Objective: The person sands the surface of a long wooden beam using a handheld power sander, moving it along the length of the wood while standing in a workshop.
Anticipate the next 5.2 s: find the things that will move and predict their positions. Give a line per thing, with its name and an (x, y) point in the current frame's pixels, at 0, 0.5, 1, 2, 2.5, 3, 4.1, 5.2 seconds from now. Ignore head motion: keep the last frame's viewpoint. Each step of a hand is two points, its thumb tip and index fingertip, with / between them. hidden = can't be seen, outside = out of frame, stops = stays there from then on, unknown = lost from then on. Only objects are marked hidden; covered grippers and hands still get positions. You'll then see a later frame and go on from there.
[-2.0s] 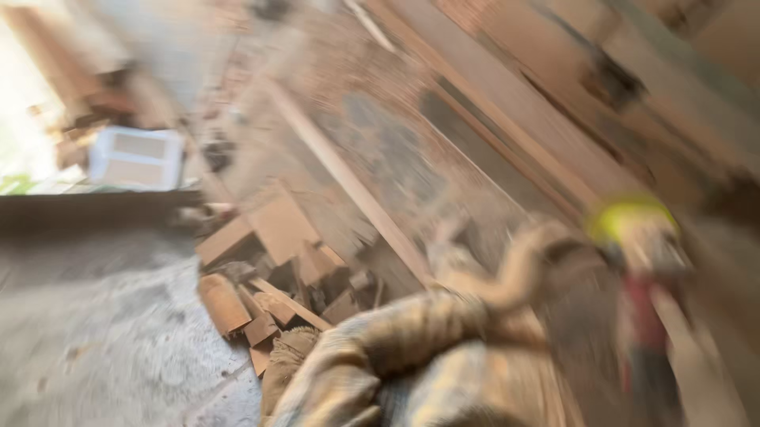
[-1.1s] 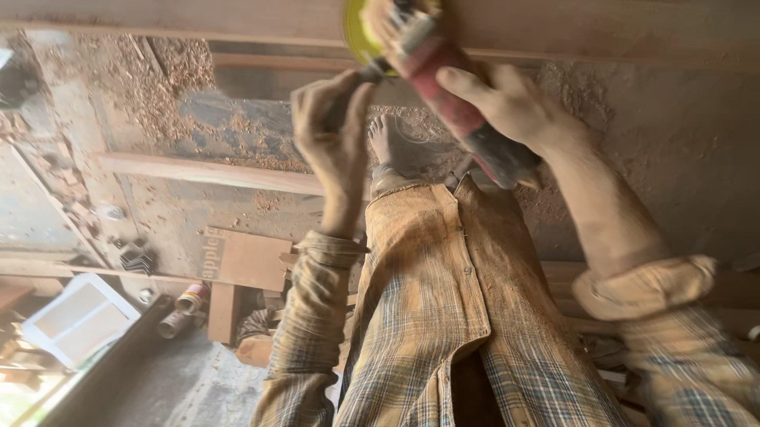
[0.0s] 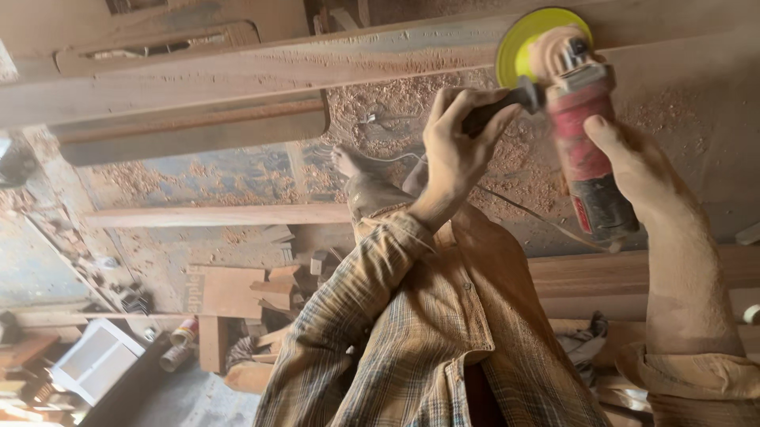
red and black power sander with yellow disc: (578, 119) (463, 124) (451, 119) (691, 115) (690, 99) (589, 74) (430, 81) (330, 108)
left hand: (515, 114)/(498, 94) (407, 143)/(396, 132) (393, 137)/(382, 127) (627, 109)/(609, 89) (636, 50)/(623, 31) (534, 38)/(518, 20) (370, 59)/(354, 46) (271, 114)/(256, 107)
right hand: (592, 129)/(570, 147) (481, 138)/(473, 144) (467, 139)/(462, 152) (703, 129)/(662, 151) (684, 126)/(646, 118) (596, 101)/(558, 101) (443, 101)/(424, 119) (342, 119)/(341, 129)

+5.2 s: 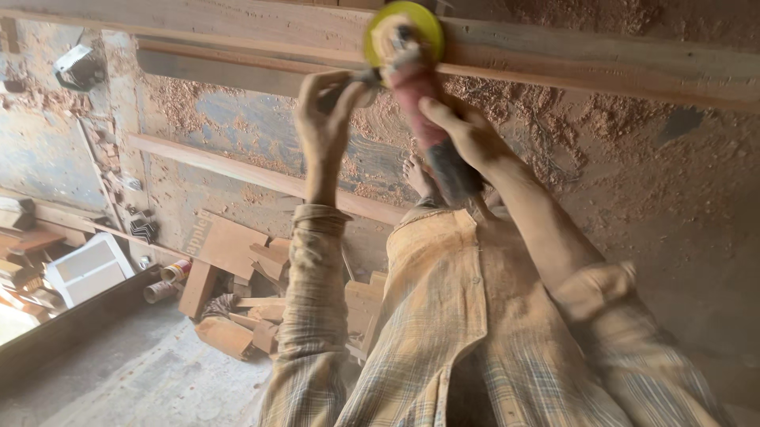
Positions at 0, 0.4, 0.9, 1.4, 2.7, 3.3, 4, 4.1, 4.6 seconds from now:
red and black power sander with yellow disc: (417, 95) (476, 111) (487, 118) (511, 124) (658, 157) (722, 162) outside outside outside
left hand: (357, 84)/(344, 74) (420, 97)/(399, 82) (431, 102)/(407, 89) (454, 105)/(429, 88) (603, 122)/(578, 96) (664, 114)/(641, 89) outside outside (745, 85)/(704, 61)
right hand: (429, 109)/(419, 119) (486, 127)/(471, 140) (496, 129)/(481, 142) (520, 136)/(502, 147) (669, 179)/(629, 177) (736, 186)/(687, 176) outside outside outside

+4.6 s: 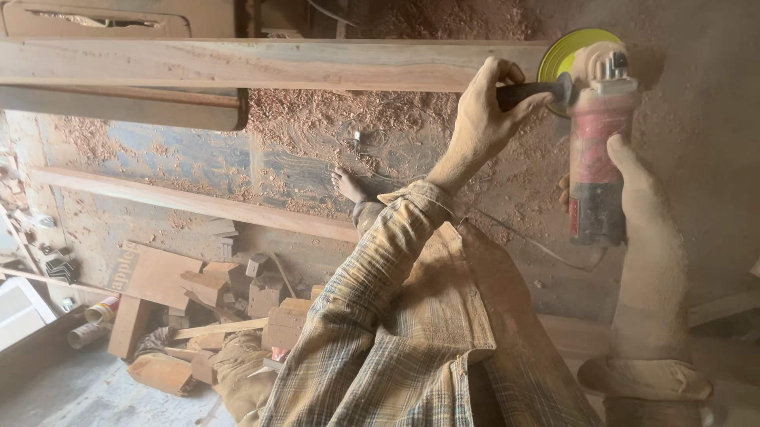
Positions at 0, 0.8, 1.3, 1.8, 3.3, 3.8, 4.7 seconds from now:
red and black power sander with yellow disc: (600, 130) (494, 111) (432, 105) (386, 98) (287, 86) (261, 84) (196, 91)
left hand: (545, 97)/(516, 78) (436, 95)/(407, 82) (377, 94)/(349, 87) (337, 92)/(312, 88) (247, 90)/(228, 95) (225, 91)/(209, 99) (171, 105)/(159, 115)
right hand: (616, 138)/(582, 150) (508, 117)/(492, 130) (444, 108)/(440, 123) (393, 101)/(397, 116) (290, 86)/(308, 101) (264, 80)/(285, 96) (190, 87)/(223, 104)

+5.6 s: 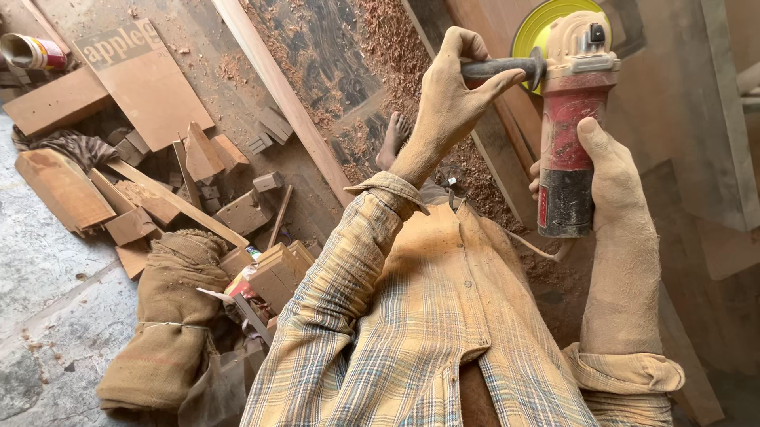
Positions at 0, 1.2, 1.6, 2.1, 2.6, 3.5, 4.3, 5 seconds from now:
red and black power sander with yellow disc: (572, 113) (477, 33) (455, 10) outside outside outside outside outside
left hand: (518, 73)/(479, 55) outside outside outside outside outside outside outside
right hand: (591, 119)/(554, 135) (491, 36)/(466, 72) (470, 12)/(446, 48) outside outside outside outside (345, 8)/(354, 12)

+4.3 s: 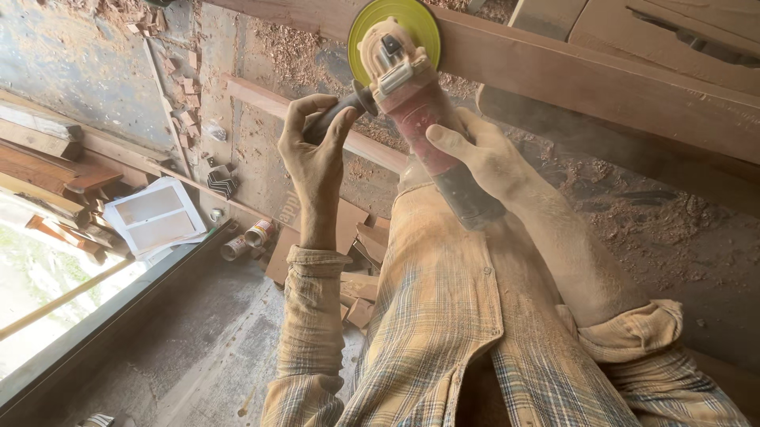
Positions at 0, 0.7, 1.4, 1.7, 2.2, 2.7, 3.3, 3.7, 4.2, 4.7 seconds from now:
red and black power sander with yellow disc: (420, 111) (466, 123) (502, 124) (521, 126) (582, 130) (656, 141) (718, 159) (745, 185) outside outside
left hand: (352, 110)/(333, 102) (401, 118)/(379, 108) (440, 114)/(416, 101) (460, 114)/(437, 101) (518, 108)/(493, 91) (595, 105)/(569, 82) (674, 119)/(647, 91) (704, 144)/(674, 115) outside outside
right hand: (434, 128)/(428, 127) (483, 144)/(475, 118) (520, 146)/(506, 131) (541, 148)/(522, 134) (603, 156)/(567, 147) (681, 163)/(630, 147) (732, 186)/(688, 158) (751, 214)/(698, 191) outside outside

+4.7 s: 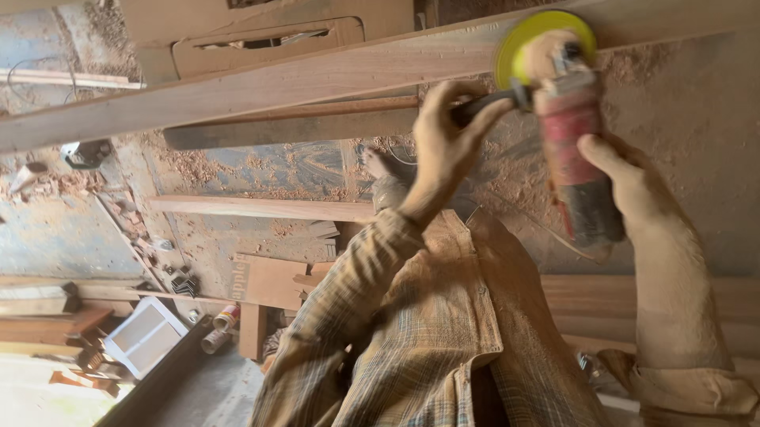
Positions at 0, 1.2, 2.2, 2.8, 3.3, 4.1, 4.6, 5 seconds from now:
red and black power sander with yellow disc: (571, 128) (274, 168) (390, 160) (467, 144) (511, 128) (384, 147) (490, 143) (625, 117)
left hand: (499, 105)/(475, 90) (338, 243)/(263, 203) (436, 251)/(367, 196) (512, 249)/(433, 180) (544, 244)/(479, 164) (451, 236)/(369, 187) (548, 242)/(464, 183) (671, 237)/(586, 158)
right hand: (582, 146)/(562, 133) (264, 188)/(273, 157) (391, 168)/(389, 157) (471, 150)/(456, 134) (520, 136)/(510, 128) (382, 158)/(371, 148) (491, 155)/(476, 134) (633, 124)/(595, 98)

